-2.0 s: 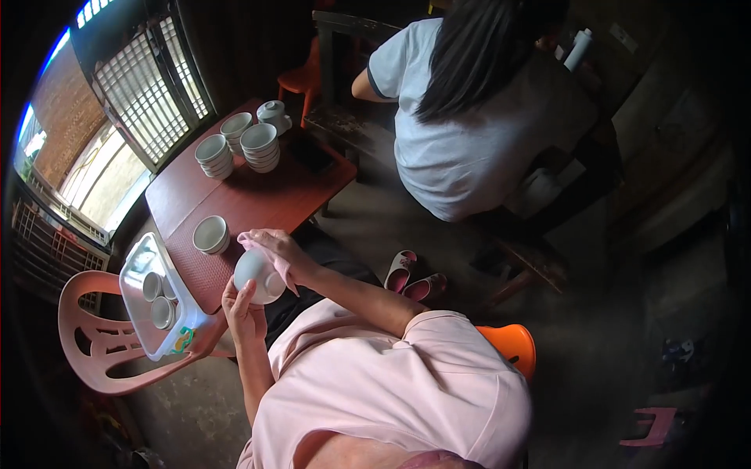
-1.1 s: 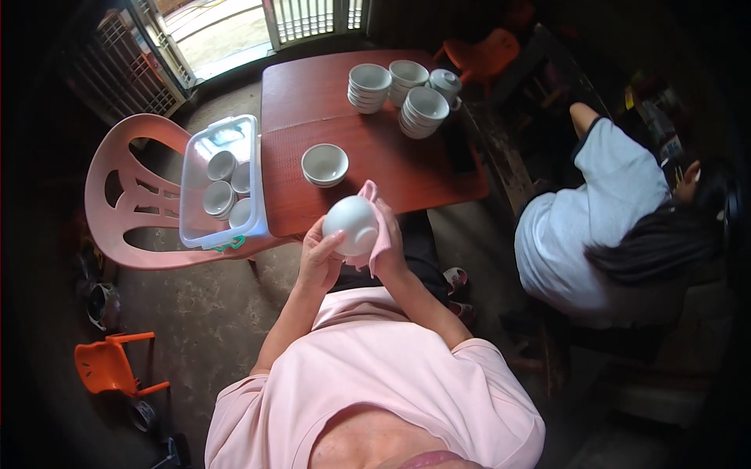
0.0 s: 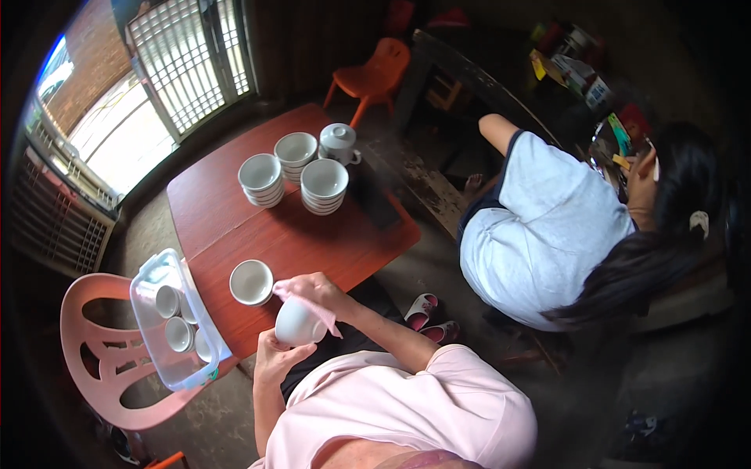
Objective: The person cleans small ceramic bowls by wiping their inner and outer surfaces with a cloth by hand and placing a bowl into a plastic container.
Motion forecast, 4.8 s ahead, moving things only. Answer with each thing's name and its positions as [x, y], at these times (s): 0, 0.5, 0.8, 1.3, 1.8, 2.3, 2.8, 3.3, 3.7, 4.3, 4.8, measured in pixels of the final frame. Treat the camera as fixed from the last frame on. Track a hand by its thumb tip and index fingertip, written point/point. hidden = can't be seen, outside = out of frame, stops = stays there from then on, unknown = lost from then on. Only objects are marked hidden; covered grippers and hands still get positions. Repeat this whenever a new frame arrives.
small white ceramic bowl: [299, 321] [295, 326] [260, 304] [283, 318] [296, 301] [302, 310] [299, 309] [278, 321] [296, 324] [284, 307] [312, 329]
pink cloth: [310, 306] [312, 321] [278, 314] [304, 311] [322, 297] [323, 299] [322, 303] [281, 305] [294, 305] [307, 309] [322, 319]
left hand: [314, 347]/[310, 332] [296, 337]/[297, 313] [239, 317]/[257, 294] [297, 339]/[289, 315] [303, 322]/[295, 298] [317, 338]/[312, 328] [309, 331]/[302, 310] [297, 335]/[290, 312] [316, 335]/[310, 326] [285, 328]/[284, 303] [329, 347]/[325, 333]
right hand: [294, 287]/[279, 289] [286, 291]/[272, 280] [285, 321]/[268, 306] [288, 296]/[272, 286] [322, 277]/[302, 268] [314, 271]/[294, 269] [320, 278]/[299, 271] [287, 334]/[274, 315] [297, 320]/[282, 305] [310, 332]/[303, 317] [301, 313]/[296, 309]

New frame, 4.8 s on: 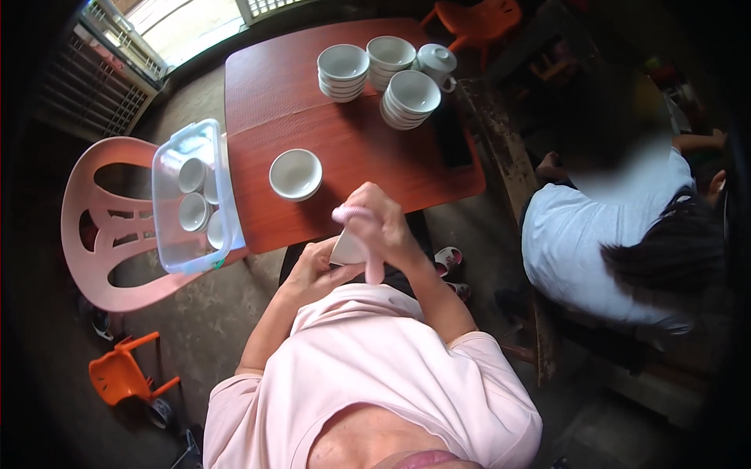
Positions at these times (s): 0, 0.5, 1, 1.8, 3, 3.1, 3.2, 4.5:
small white ceramic bowl: [351, 245] [353, 237] [347, 233] [334, 256] [318, 209] [319, 210] [322, 232] [345, 218]
pink cloth: [368, 238] [380, 222] [380, 223] [356, 252] [340, 224] [341, 226] [348, 238] [383, 222]
left hand: [360, 271]/[362, 253] [355, 271]/[355, 256] [354, 264]/[354, 241] [338, 265]/[348, 233] [294, 223]/[320, 198] [297, 225]/[320, 199] [310, 248]/[330, 218] [327, 236]/[342, 211]
right hand: [348, 224]/[343, 217] [361, 183]/[354, 202] [370, 183]/[357, 194] [335, 234]/[322, 223] [349, 226]/[335, 196] [349, 228]/[338, 198] [344, 216]/[325, 205] [374, 194]/[362, 181]

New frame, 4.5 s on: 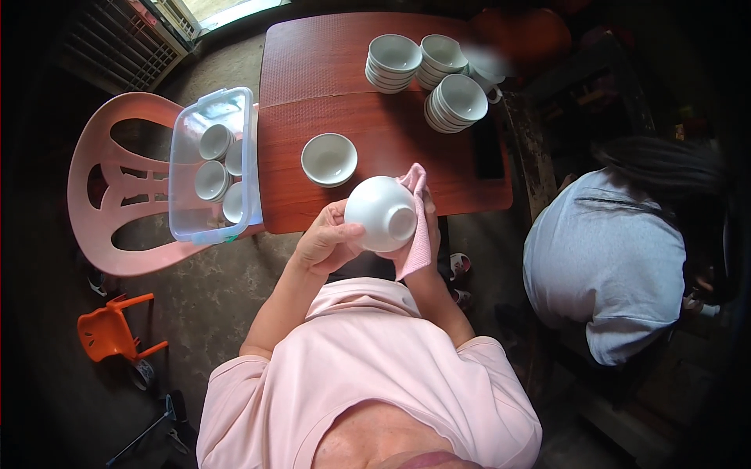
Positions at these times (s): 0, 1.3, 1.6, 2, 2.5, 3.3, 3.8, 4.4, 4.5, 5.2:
small white ceramic bowl: [381, 213] [359, 258] [359, 267] [354, 294] [373, 308] [363, 316] [361, 327] [380, 311] [376, 309] [350, 311]
pink cloth: [418, 223] [378, 262] [386, 269] [379, 301] [404, 311] [384, 314] [381, 324] [415, 310] [405, 304] [372, 328]
left hand: [362, 230]/[379, 205] [349, 274]/[359, 240] [345, 291]/[349, 262] [343, 308]/[348, 284] [373, 331]/[376, 312] [362, 337]/[370, 315] [367, 344]/[373, 328] [367, 342]/[378, 323] [371, 338]/[380, 319] [344, 326]/[362, 295]
right hand: [415, 193]/[402, 178] [378, 223]/[356, 211] [390, 240]/[367, 226] [377, 282]/[358, 260] [382, 291]/[371, 280] [391, 300]/[365, 282] [372, 302]/[371, 301] [412, 266]/[391, 272] [389, 275]/[378, 272] [370, 312]/[357, 295]

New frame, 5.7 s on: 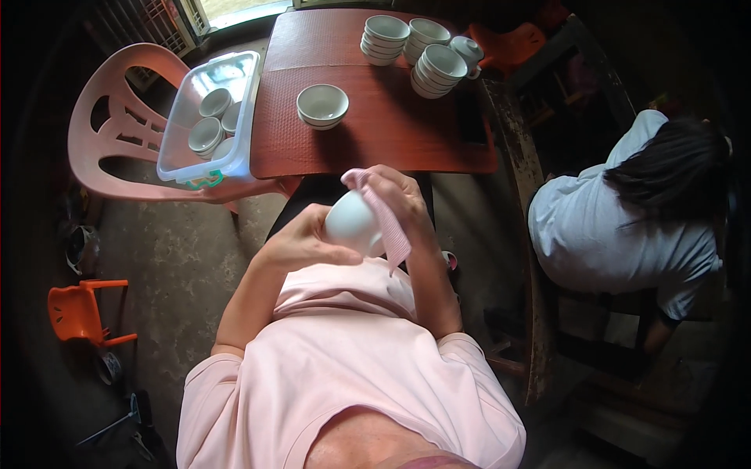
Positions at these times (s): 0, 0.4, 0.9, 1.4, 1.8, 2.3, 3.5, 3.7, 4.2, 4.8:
small white ceramic bowl: [354, 224] [333, 186] [355, 213] [353, 219] [352, 224] [352, 192] [360, 189] [347, 220] [320, 171] [329, 183]
pink cloth: [386, 220] [341, 217] [400, 212] [351, 238] [385, 219] [381, 209] [399, 202] [379, 205] [342, 189] [353, 194]
left hand: [358, 253]/[363, 236] [290, 180]/[327, 170] [342, 240]/[357, 215] [368, 255]/[375, 225] [362, 255]/[367, 227] [363, 227]/[366, 204] [356, 233]/[364, 209] [338, 224]/[356, 201] [326, 190]/[338, 174] [323, 186]/[337, 168]
right hand: [367, 184]/[351, 186] [337, 225]/[351, 179] [385, 168]/[366, 159] [340, 220]/[341, 200] [378, 191]/[355, 176] [376, 183]/[370, 159] [392, 154]/[371, 147] [369, 160]/[342, 170] [342, 180]/[350, 145] [354, 188]/[352, 165]

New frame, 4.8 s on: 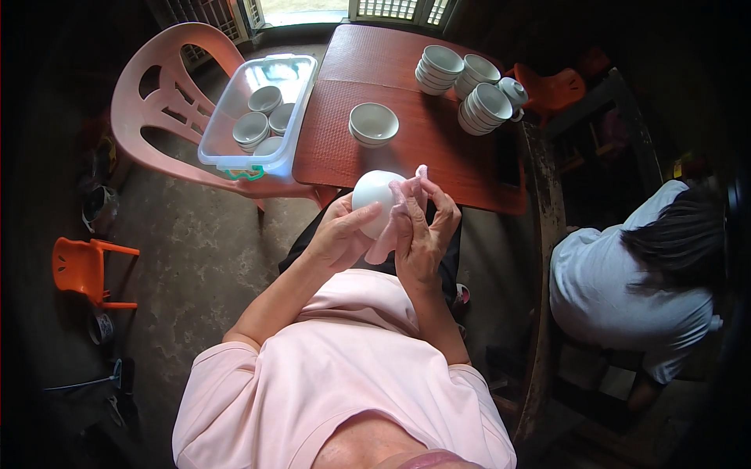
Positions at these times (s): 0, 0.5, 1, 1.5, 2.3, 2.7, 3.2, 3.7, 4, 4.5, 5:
small white ceramic bowl: [378, 202] [370, 194] hidden hidden [382, 206] [382, 203] [355, 208] [347, 204] [355, 208] [349, 200] [351, 209]
pink cloth: [398, 216] [400, 211] [375, 239] [378, 249] [410, 209] [416, 223] [352, 232] [349, 232] [329, 243] [357, 215] [347, 242]
left hand: [373, 203]/[386, 189] [361, 193]/[376, 180] [384, 258]/[392, 235] [387, 254]/[399, 225] [367, 212]/[386, 193] [361, 201]/[380, 174] [345, 171]/[372, 172] [340, 172]/[363, 181] [347, 173]/[372, 186] [336, 187]/[358, 173] [346, 177]/[369, 183]
right hand: [400, 211]/[402, 188] [400, 210]/[395, 197] [378, 221]/[372, 205] [373, 230]/[362, 209] [425, 184]/[401, 168] [433, 195]/[397, 184] [341, 247]/[345, 224] [335, 263]/[342, 219] [339, 266]/[337, 217] [357, 235]/[343, 219] [335, 271]/[338, 227]

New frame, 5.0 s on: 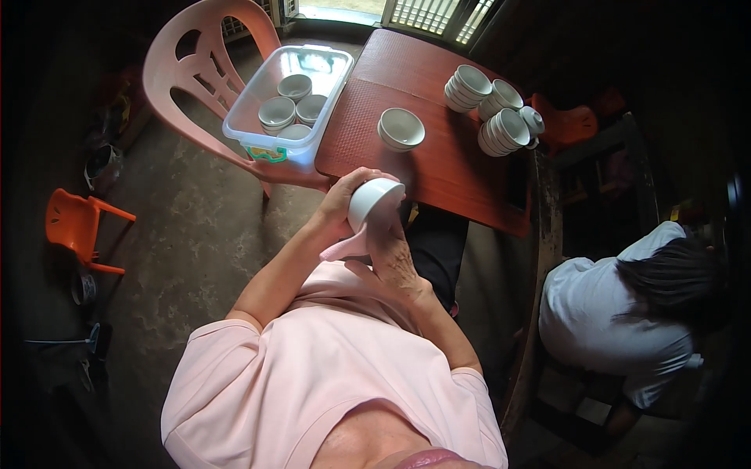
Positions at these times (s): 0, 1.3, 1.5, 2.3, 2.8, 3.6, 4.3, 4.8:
small white ceramic bowl: [374, 204] [372, 196] [370, 192] [384, 204] [385, 196] [388, 190] [386, 193] [399, 198]
pink cloth: [365, 234] [357, 232] [359, 225] [402, 212] [373, 229] [358, 221] [406, 198] [419, 204]
left hand: [374, 172]/[395, 182] [372, 167]/[395, 183] [369, 168]/[390, 173] [387, 194]/[404, 175] [386, 177]/[395, 174] [376, 164]/[394, 169] [393, 196]/[391, 164] [403, 210]/[403, 168]
right hand: [349, 261]/[359, 218] [349, 251]/[359, 211] [351, 237]/[364, 204] [412, 210]/[396, 201] [371, 234]/[368, 220] [347, 244]/[368, 203] [423, 195]/[397, 206] [431, 204]/[408, 207]

